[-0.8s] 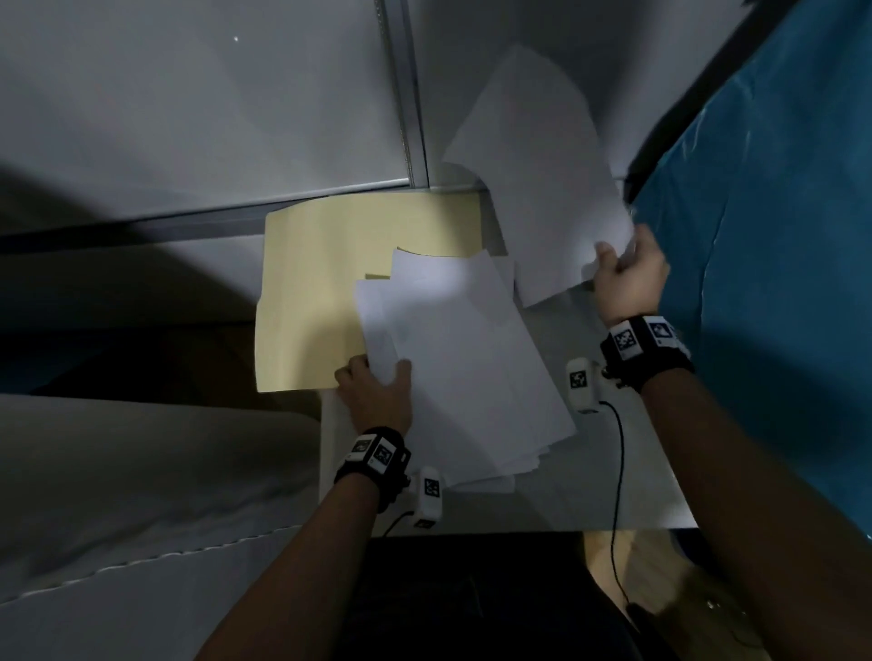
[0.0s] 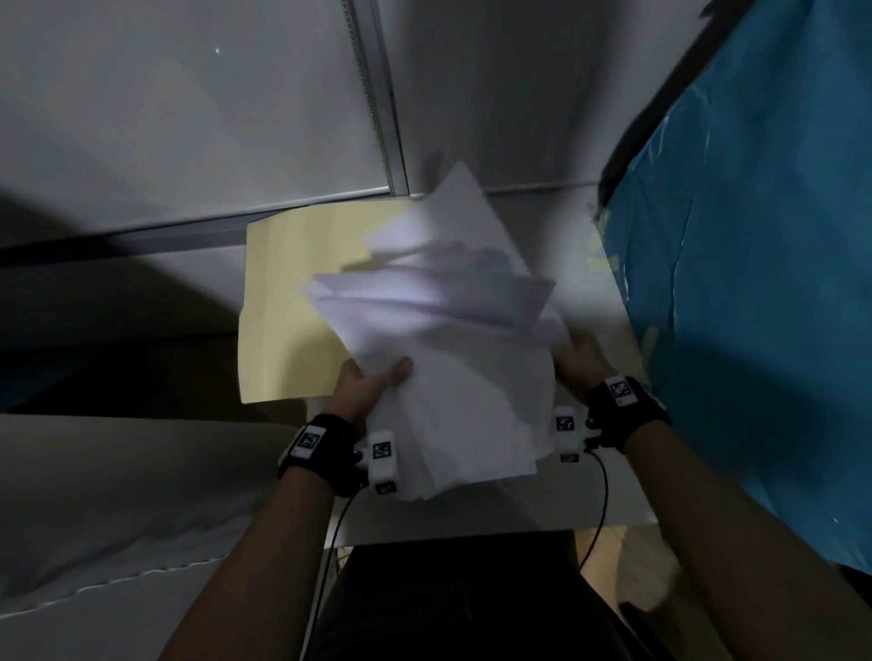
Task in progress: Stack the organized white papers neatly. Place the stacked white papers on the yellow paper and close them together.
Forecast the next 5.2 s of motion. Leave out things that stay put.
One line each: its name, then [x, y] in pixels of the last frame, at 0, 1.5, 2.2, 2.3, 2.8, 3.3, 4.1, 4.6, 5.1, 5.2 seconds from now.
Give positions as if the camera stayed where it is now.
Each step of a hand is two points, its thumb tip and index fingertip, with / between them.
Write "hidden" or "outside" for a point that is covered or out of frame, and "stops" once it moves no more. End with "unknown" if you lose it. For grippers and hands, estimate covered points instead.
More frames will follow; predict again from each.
stack of white papers: [447, 352] [498, 235] [470, 311] [474, 318] [484, 298] [499, 365] [473, 314] [483, 331] [477, 358] [477, 349]
left hand: [407, 366]/[399, 356] [451, 315]/[415, 281] [440, 334]/[408, 308] [446, 350]/[410, 317] [454, 358]/[425, 357] [445, 330]/[373, 229] [402, 341]/[375, 322] [414, 361]/[389, 348] [450, 350]/[411, 257] [444, 340]/[391, 344]
right hand: [534, 341]/[531, 335] [514, 298]/[537, 267] [502, 335]/[531, 287] [491, 353]/[516, 300] [485, 359]/[509, 325] [542, 354]/[558, 341] [531, 319]/[558, 295] [534, 349]/[553, 323] [522, 309]/[550, 312] [520, 307]/[544, 307]

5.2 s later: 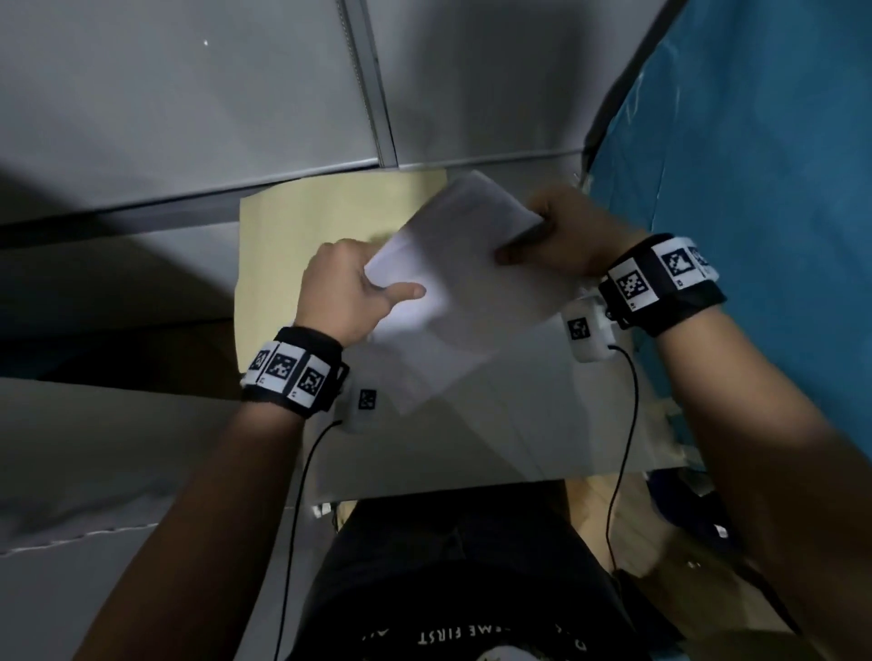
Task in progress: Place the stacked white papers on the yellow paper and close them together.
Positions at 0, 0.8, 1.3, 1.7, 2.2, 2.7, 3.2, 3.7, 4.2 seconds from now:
stack of white papers: [456, 284] [460, 251] [498, 236] [509, 239] [523, 279] [501, 322] [511, 331] stops
yellow paper folder: [327, 238] [327, 238] [335, 267] [354, 304] [426, 338] [427, 342] [423, 341] [457, 335] [483, 330]
left hand: [429, 288]/[379, 292] [441, 306]/[412, 291] [391, 290]/[362, 262] [419, 361]/[418, 313] [449, 387]/[428, 311] [420, 358]/[375, 306] [392, 358]/[306, 347] [411, 274]/[441, 304] [456, 380]/[418, 320]
right hand: [501, 256]/[523, 253] [481, 293]/[501, 279] [529, 274]/[534, 263] [533, 277]/[538, 262] [553, 308]/[564, 300] [531, 342]/[550, 316] [539, 321]/[578, 304] [575, 283]/[576, 312] [521, 317]/[552, 305]

